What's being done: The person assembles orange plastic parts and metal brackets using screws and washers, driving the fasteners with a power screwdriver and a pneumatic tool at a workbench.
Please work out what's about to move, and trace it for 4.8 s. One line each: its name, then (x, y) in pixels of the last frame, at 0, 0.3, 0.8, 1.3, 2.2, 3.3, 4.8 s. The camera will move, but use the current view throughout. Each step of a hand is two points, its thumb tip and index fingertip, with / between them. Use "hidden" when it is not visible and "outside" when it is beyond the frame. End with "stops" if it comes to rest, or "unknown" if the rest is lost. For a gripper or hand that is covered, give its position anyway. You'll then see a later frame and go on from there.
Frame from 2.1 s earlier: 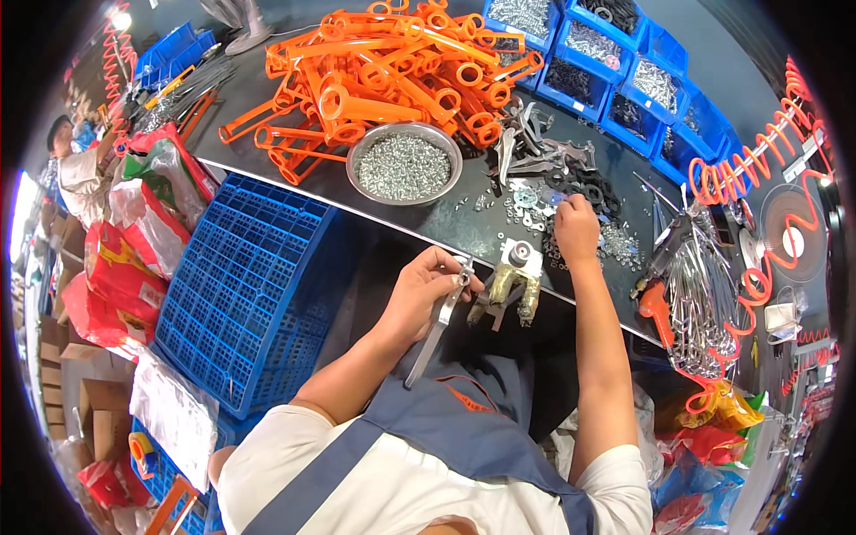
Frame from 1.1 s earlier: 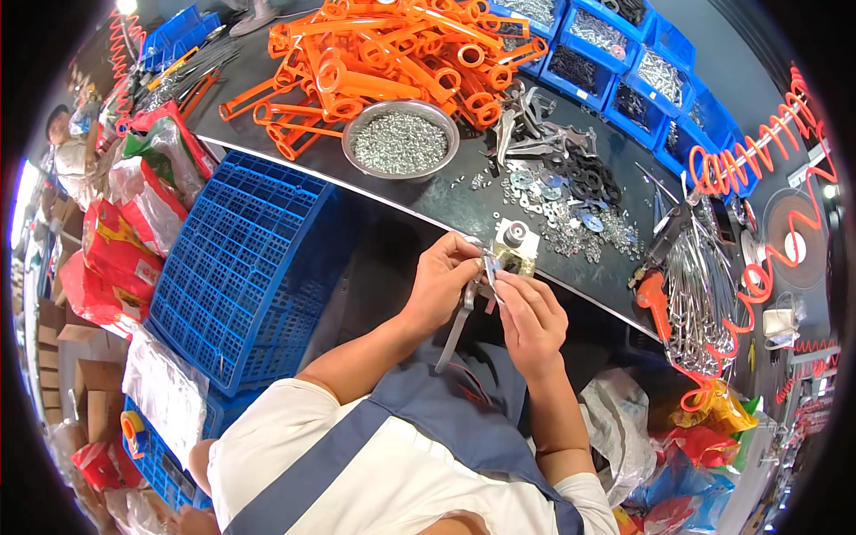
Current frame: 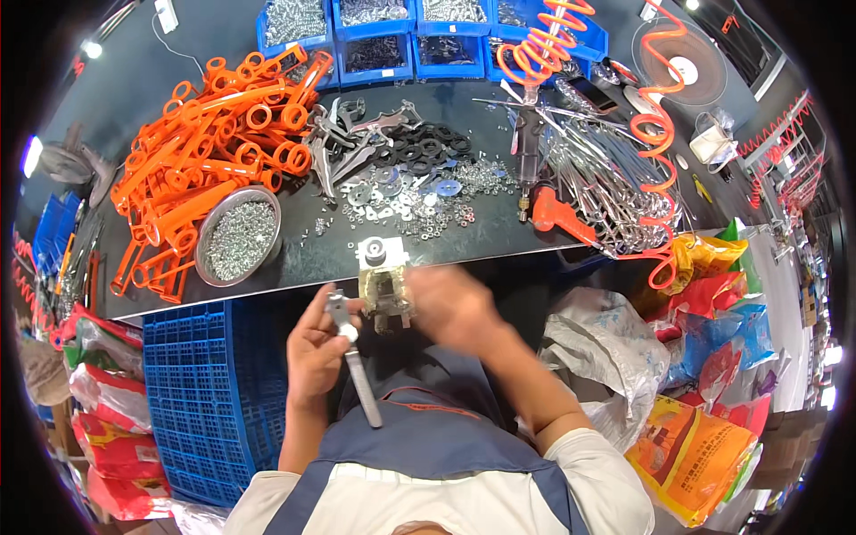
silver metal trigger handle assembly: (352, 352) (336, 359) (334, 345) (318, 340) (375, 334) (337, 347) (389, 336)
small flat metal plate: (340, 313) (331, 316) (326, 299) hidden hidden hidden hidden
long steel rod: hidden hidden (541, 303) (371, 307) (431, 383) (397, 370) (437, 369)
left hand: (349, 340)/(332, 284) (322, 342)/(334, 295) (330, 321)/(323, 269) (317, 318)/(290, 275) (357, 370)/(344, 324) (351, 345)/(361, 315) (410, 341)/(411, 335)
right hand: (424, 304)/(414, 288) (586, 203)/(596, 204) (575, 253)/(566, 248) (464, 335)/(421, 324) (398, 332)/(399, 319) (399, 204)/(399, 198) (445, 257)/(442, 251)

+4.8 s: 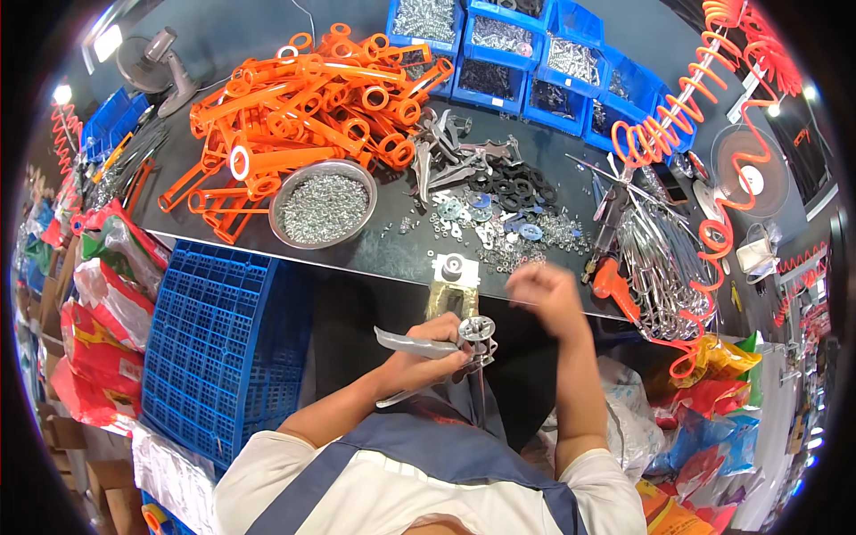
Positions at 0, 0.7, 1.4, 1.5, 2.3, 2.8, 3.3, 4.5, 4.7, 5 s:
silver metal trigger handle assembly: (448, 348) (440, 352) (434, 345) (433, 347) (466, 343) (412, 376) (404, 384) (383, 403) stops
long steel rod: (481, 391) (475, 390) (475, 391) (476, 394) (496, 393) (472, 414) (470, 415) (465, 421) stops
small steel coil spring: hidden (564, 212) (490, 332) (492, 336) (528, 335) (532, 323) (519, 334) (494, 355) (527, 332) (518, 339)
left hand: (467, 358)/(467, 353) (460, 358)/(469, 353) (465, 349)/(468, 340) (465, 349)/(467, 343) (480, 371)/(488, 339) (517, 351)/(523, 316) (510, 336)/(515, 325) (501, 317)/(504, 321) (491, 311)/(498, 315) (510, 330)/(508, 336)
right hand: (515, 292)/(513, 286) (556, 212)/(561, 212) (487, 332)/(493, 325) (489, 339)/(495, 329) (548, 328)/(550, 325) (552, 318)/(553, 325) (540, 320)/(525, 356) (516, 356)/(510, 364) (551, 330)/(532, 356) (539, 328)/(523, 360)

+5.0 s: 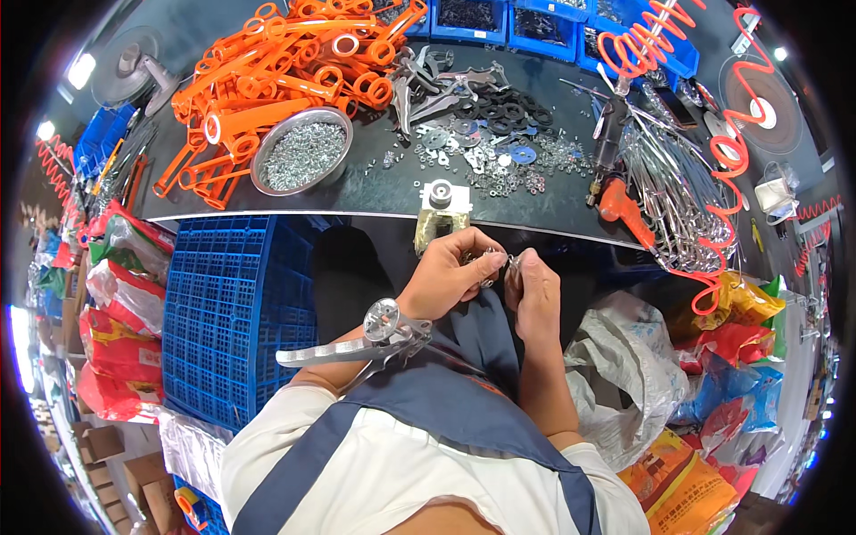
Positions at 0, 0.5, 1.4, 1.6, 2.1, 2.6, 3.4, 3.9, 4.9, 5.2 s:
silver metal trigger handle assembly: (369, 348) (373, 347) (372, 340) (371, 343) (373, 342) (375, 342) (390, 325) (456, 295) (488, 310) (469, 303)
long steel rod: (457, 362) (459, 360) (453, 352) (454, 354) (455, 353) (456, 355) (468, 360) (492, 349) (509, 345) (498, 341)
small steel coil spring: (511, 263) (518, 247) (501, 245) (502, 249) (482, 242) (468, 284) (442, 360) (514, 349) (530, 276) hidden
left hand: (498, 252)/(500, 260) (506, 256)/(495, 274) (491, 248)/(494, 230) (495, 250)/(498, 238) (470, 224)/(475, 232) (495, 243)/(499, 251) (525, 268)/(528, 273) (442, 345)/(473, 269) (511, 324)/(507, 255) (499, 306)/(506, 222)
right hand: (534, 250)/(520, 287) (522, 261)/(528, 259) (514, 226)/(512, 256) (516, 236)/(516, 255) (484, 252)/(487, 245) (521, 143)/(519, 144) (426, 326)/(421, 283) (501, 320)/(495, 279) (526, 256)/(534, 246) (529, 289)/(527, 263)

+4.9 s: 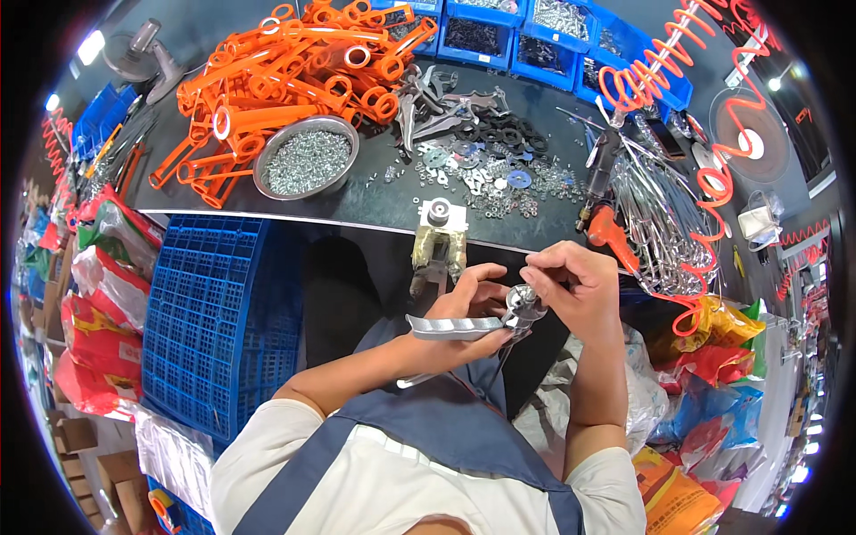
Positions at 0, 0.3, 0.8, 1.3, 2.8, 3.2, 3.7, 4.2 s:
silver metal trigger handle assembly: (484, 325) (468, 317) (470, 331) (410, 309) (434, 290) stops
long steel rod: (503, 358) (493, 354) (506, 306) (444, 257) hidden hidden hidden hidden
left hand: (506, 339)/(505, 274) (496, 322)/(507, 242) (491, 327)/(522, 301) (435, 285)/(454, 262) (433, 274)/(438, 257) (437, 273)/(437, 259) (437, 275)/(439, 267) (429, 276)/(446, 264)
right hand: (524, 275)/(532, 266) (524, 306)/(524, 282) (531, 308)/(496, 312) (494, 216)/(496, 210) (452, 276)/(448, 261) (461, 268)/(461, 251) (462, 274)/(458, 254) (516, 211)/(514, 190)

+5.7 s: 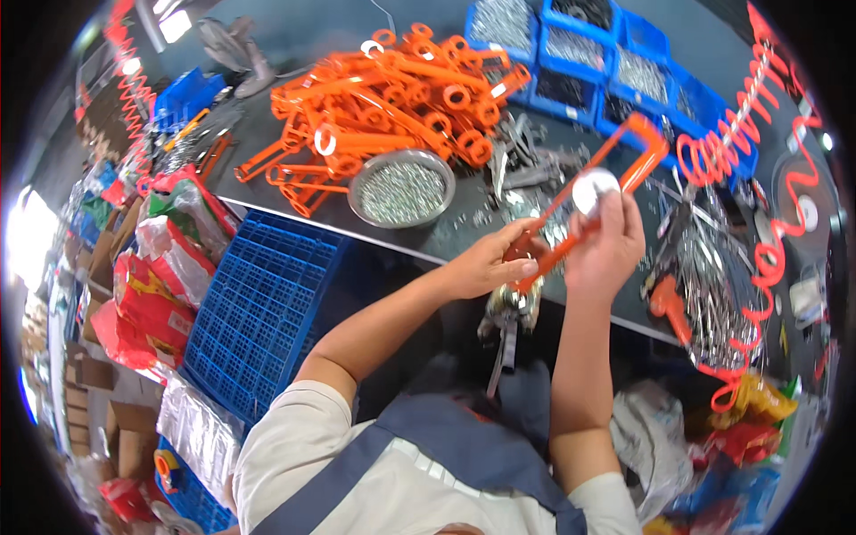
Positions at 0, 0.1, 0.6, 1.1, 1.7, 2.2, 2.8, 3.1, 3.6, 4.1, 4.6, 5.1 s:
orange caulking gun frame: (588, 201) (578, 192) (549, 234) (529, 238) (542, 235) (525, 219) (525, 219) (525, 219) (525, 219) (525, 219) (525, 219) (571, 282)
round metal disc: (595, 191) (562, 194) (590, 277) (524, 296) (525, 300) (524, 300) (524, 300) (524, 300) (524, 300) (524, 300) (524, 300) (518, 296)
orange pneumatic screwdriver: (667, 302) (667, 302) (667, 302) (667, 302) (667, 302) (667, 302) (667, 295) (711, 311) (605, 350) (594, 367) (618, 340) (590, 307)
small silver screw: hidden hidden hidden hidden hidden hidden hidden hidden (484, 298) (498, 322) hidden hidden
left hand: (538, 270)/(544, 221) (533, 300)/(551, 232) (517, 317)/(526, 278) (514, 323)/(510, 272) (509, 322)/(519, 298) (478, 258)/(473, 224) (420, 192)/(418, 194) (394, 163)/(404, 166) (471, 290)/(482, 290) (486, 310)/(496, 315) (513, 330)/(516, 312) (511, 333)/(526, 315)
right hand: (614, 195)/(598, 190) (575, 195)/(565, 195) (611, 287)/(599, 288) (529, 296)/(532, 307) (526, 308)/(537, 323) (565, 304)/(568, 313) (668, 308)/(677, 294) (705, 314)/(698, 302) (577, 385)/(567, 355) (561, 399)/(556, 368) (589, 371)/(589, 340) (580, 323)/(567, 310)

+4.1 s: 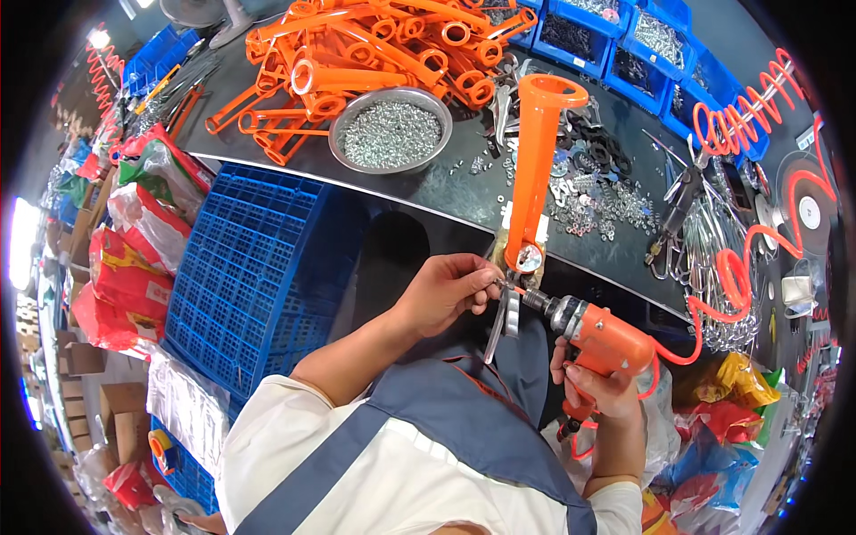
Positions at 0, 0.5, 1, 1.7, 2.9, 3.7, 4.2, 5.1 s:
orange caulking gun frame: (534, 167) (534, 167) (581, 242) (551, 182) (570, 186) (570, 186) (580, 196) (546, 181)
orange pneumatic screwdriver: (609, 344) (635, 315) (610, 275) (592, 218) (597, 349) (609, 351) (608, 266) (673, 270)
small silver screw: hidden hidden hidden hidden (481, 291) (502, 285) hidden hidden
left hand: (488, 269)/(499, 274) (516, 291)/(520, 271) (512, 292)/(529, 274) (515, 282)/(523, 271) (475, 269)/(485, 285) (484, 267)/(501, 293) (532, 283)/(526, 242) (436, 143)/(421, 101)
right hand: (569, 373)/(563, 337) (600, 344)/(600, 309) (594, 291)/(579, 275) (595, 264)/(590, 259) (563, 379)/(558, 343) (574, 378)/(572, 348) (597, 313)/(588, 278) (684, 289)/(686, 277)

